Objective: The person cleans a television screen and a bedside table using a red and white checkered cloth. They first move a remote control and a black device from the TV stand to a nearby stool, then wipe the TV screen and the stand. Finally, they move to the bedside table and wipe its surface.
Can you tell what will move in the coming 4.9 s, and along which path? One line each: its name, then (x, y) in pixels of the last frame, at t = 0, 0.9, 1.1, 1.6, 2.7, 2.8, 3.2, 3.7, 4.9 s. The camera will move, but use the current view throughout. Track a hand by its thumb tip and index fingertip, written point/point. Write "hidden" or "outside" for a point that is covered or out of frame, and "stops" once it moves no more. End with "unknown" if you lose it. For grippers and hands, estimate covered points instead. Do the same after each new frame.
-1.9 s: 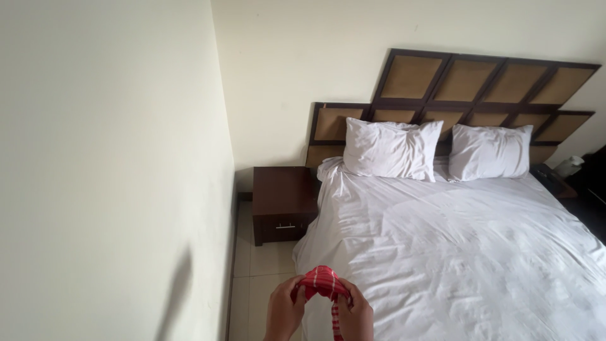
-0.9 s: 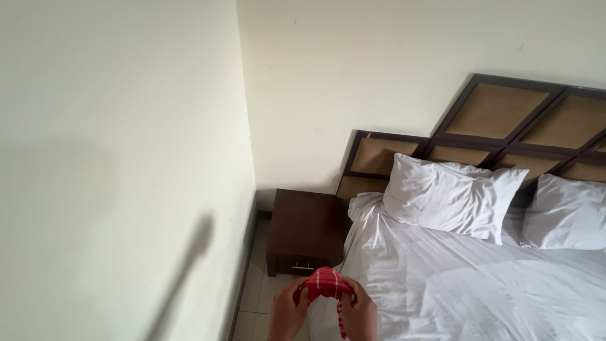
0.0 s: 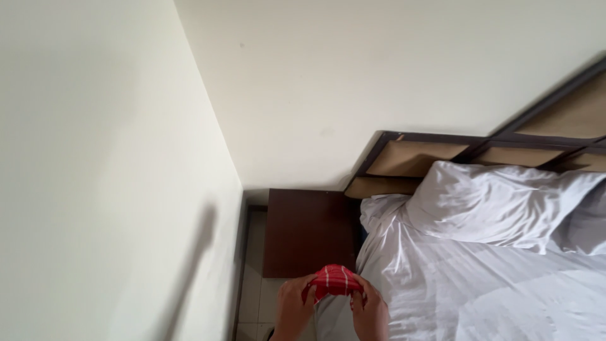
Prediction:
red and white checkered cloth: (333, 281) (311, 251) (309, 256) (310, 250) (311, 250) (310, 249) (311, 249) (311, 249) (314, 260)
left hand: (313, 286)/(314, 276) (292, 263)/(298, 253) (293, 267)/(297, 260) (300, 255)/(297, 241) (301, 257)/(298, 239) (300, 257)/(298, 239) (300, 256)/(298, 239) (301, 257)/(299, 238) (305, 264)/(299, 248)
right hand: (357, 291)/(355, 275) (326, 260)/(321, 250) (322, 263)/(318, 254) (319, 248)/(320, 246) (318, 252)/(322, 241) (318, 252)/(322, 241) (319, 251)/(322, 240) (320, 251)/(323, 240) (319, 263)/(321, 255)

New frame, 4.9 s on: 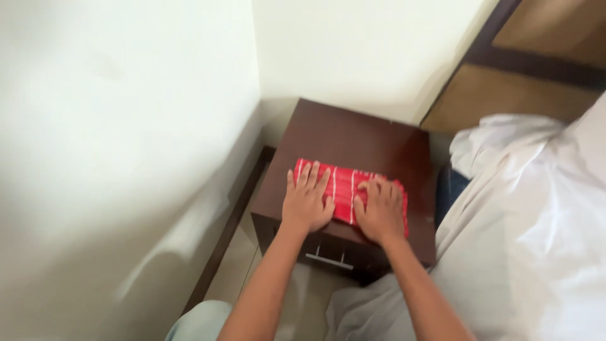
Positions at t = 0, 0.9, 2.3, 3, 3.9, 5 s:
red and white checkered cloth: (347, 194) (352, 200) (384, 196) (387, 170) (381, 184) (382, 137)
left hand: (329, 199)/(325, 169) (340, 205)/(330, 176) (377, 201)/(364, 172) (382, 172)/(369, 149) (374, 185)/(363, 161) (375, 138)/(360, 117)
right hand: (357, 200)/(363, 187) (358, 205)/(371, 192) (394, 204)/(411, 184) (396, 175)/(416, 159) (387, 189)/(408, 171) (389, 141)/(404, 124)

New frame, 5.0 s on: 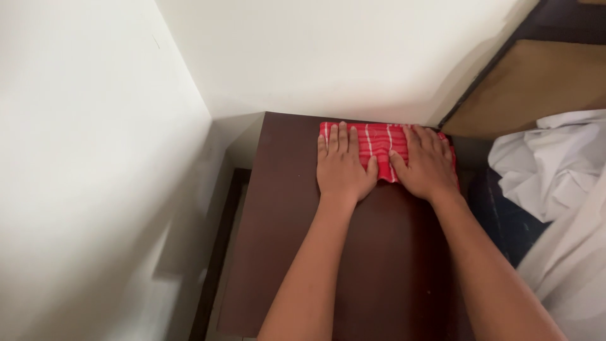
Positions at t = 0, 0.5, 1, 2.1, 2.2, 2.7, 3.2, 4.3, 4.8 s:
red and white checkered cloth: (383, 152) (365, 182) (343, 241) (351, 283) (348, 283) (303, 286) (281, 271) (302, 159) (303, 132)
left hand: (374, 157)/(349, 128) (353, 190)/(328, 156) (329, 252)/(306, 215) (339, 296)/(313, 254) (336, 297)/(311, 254) (289, 297)/(264, 256) (267, 282)/(242, 243) (289, 169)/(271, 137) (290, 140)/(274, 112)
right hand: (392, 154)/(409, 126) (372, 182)/(390, 152) (351, 246)/(364, 207) (355, 289)/(365, 249) (353, 292)/(363, 254) (306, 297)/(313, 256) (282, 282)/(288, 241) (300, 163)/(302, 136) (301, 136)/(305, 112)

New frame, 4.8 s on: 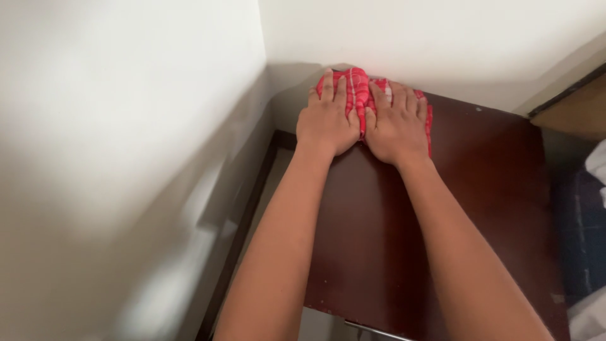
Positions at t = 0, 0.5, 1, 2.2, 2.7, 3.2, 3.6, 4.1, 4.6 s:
red and white checkered cloth: (369, 105) (372, 137) (366, 228) (444, 304) (443, 307) (440, 309) (540, 314) outside outside
left hand: (353, 112)/(339, 77) (354, 146)/(335, 104) (343, 235)/(324, 185) (423, 312)/(406, 255) (424, 306)/(415, 263) (426, 309)/(415, 269) (519, 315)/(505, 257) outside outside
right hand: (367, 110)/(377, 82) (371, 151)/(383, 115) (370, 242)/(383, 199) (446, 318)/(468, 274) (457, 322)/(459, 286) (465, 320)/(461, 287) (587, 340)/(584, 292) outside outside

